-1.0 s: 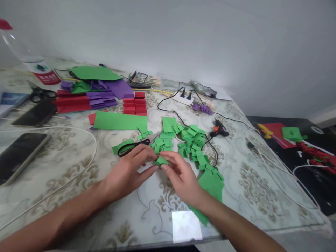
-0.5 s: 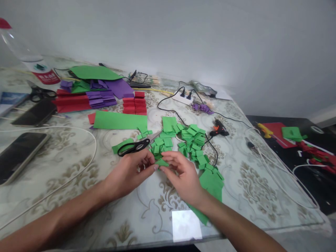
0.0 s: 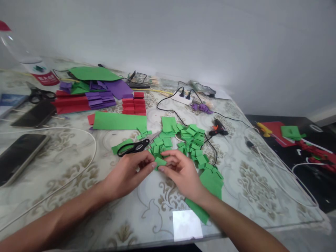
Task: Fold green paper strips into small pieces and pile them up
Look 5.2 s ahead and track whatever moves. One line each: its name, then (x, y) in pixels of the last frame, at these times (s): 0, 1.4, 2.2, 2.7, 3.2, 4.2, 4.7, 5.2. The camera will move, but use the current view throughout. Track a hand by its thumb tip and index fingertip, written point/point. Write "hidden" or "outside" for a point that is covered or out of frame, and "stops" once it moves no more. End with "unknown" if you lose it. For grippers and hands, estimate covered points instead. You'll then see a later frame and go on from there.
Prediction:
small folded green paper piece: (161, 162) (192, 129) stops
long green paper strip: (121, 122) (121, 122) (123, 122) (128, 140) (160, 186) (140, 185) (142, 183) (138, 185)
left hand: (155, 163)/(152, 169) (131, 135)/(131, 133) (110, 121)/(107, 116) (119, 123)/(125, 121) (150, 152)/(154, 146) (152, 155)/(152, 163) (161, 163)/(158, 169) (164, 168)/(156, 175)
right hand: (159, 168)/(161, 156) (192, 135)/(191, 131) (187, 139)/(186, 131) (177, 145)/(174, 141) (159, 161)/(165, 165) (159, 163)/(165, 170) (156, 168)/(157, 175) (162, 162)/(164, 166)

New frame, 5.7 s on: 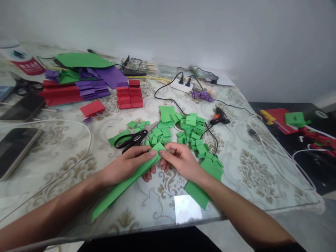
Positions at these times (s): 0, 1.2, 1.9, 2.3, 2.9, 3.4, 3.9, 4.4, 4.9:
long green paper strip: (131, 178) (131, 178) (130, 181) (127, 183) stops
left hand: (160, 152)/(156, 165) (159, 159)/(153, 164) (158, 149)/(155, 158) (152, 140)/(155, 164) (160, 151)/(159, 172) (159, 151)/(152, 172) (159, 151)/(151, 168) (160, 155)/(151, 169) (160, 156)/(155, 163)
right hand: (156, 152)/(163, 158) (158, 150)/(162, 158) (159, 153)/(160, 143) (157, 155)/(157, 146) (155, 159)/(154, 155) (159, 150)/(157, 149) (153, 163)/(158, 150) (155, 161)/(157, 150) (156, 161)/(158, 152)

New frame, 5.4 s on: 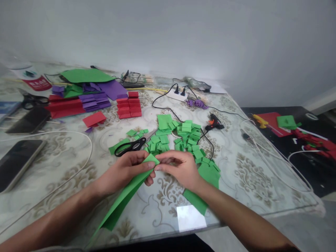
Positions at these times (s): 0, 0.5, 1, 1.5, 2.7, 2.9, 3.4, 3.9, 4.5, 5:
long green paper strip: (128, 193) (128, 193) (127, 193) (127, 193) (126, 195) (127, 195) (126, 195) (127, 197) (129, 198) (149, 164)
left hand: (157, 163)/(155, 169) (156, 164)/(152, 170) (156, 164)/(152, 170) (157, 165)/(152, 170) (156, 167)/(152, 172) (156, 166)/(152, 171) (158, 165)/(151, 171) (152, 157)/(151, 165) (156, 159)/(153, 167) (151, 159)/(144, 166)
right hand: (154, 168)/(155, 158) (154, 169)/(155, 159) (154, 168)/(154, 159) (154, 168)/(154, 161) (153, 170)/(154, 163) (153, 170)/(154, 163) (155, 165)/(158, 170) (156, 166)/(159, 170) (153, 165)/(158, 171) (173, 140)/(174, 147)

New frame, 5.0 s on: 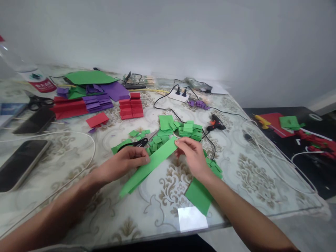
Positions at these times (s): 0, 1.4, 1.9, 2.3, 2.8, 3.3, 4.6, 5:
long green paper strip: (151, 164) (167, 197) (169, 198) (175, 196) stops
left hand: (153, 159)/(146, 166) (164, 168)/(155, 175) (162, 167)/(158, 171) (159, 167)/(160, 163) stops
right hand: (174, 141)/(176, 148) (158, 158)/(161, 164) (157, 160)/(159, 166) (157, 164)/(158, 168) stops

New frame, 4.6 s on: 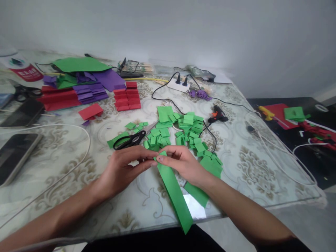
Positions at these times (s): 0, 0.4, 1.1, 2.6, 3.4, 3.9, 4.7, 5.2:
left hand: (157, 162)/(159, 157) (155, 163)/(159, 157) (156, 163)/(159, 156) (152, 156)/(157, 152) (154, 161)/(158, 156) (152, 152)/(151, 154) (149, 154)/(147, 161) (149, 151)/(146, 161)
right hand: (154, 160)/(156, 161) (154, 159)/(156, 162) (154, 159)/(156, 161) (154, 159)/(156, 161) (154, 160)/(156, 161) (153, 156)/(156, 161) (154, 152)/(158, 161) (156, 151)/(150, 160)

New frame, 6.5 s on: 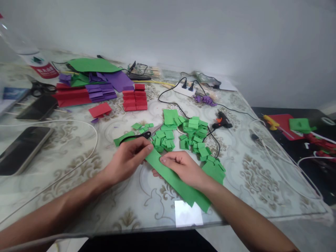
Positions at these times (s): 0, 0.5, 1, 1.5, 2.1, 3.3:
long green paper strip: (169, 174) (162, 162) (163, 160) (162, 159) (158, 161) (154, 157)
left hand: (153, 146)/(150, 154) (149, 138)/(147, 143) (161, 155)/(154, 165) (161, 155)/(154, 166) (160, 154)/(151, 165) (158, 153)/(151, 163)
right hand: (158, 158)/(153, 169) (159, 156)/(156, 167) (162, 153)/(157, 163) (161, 155)/(160, 165) (158, 157)/(156, 167) (156, 157)/(154, 166)

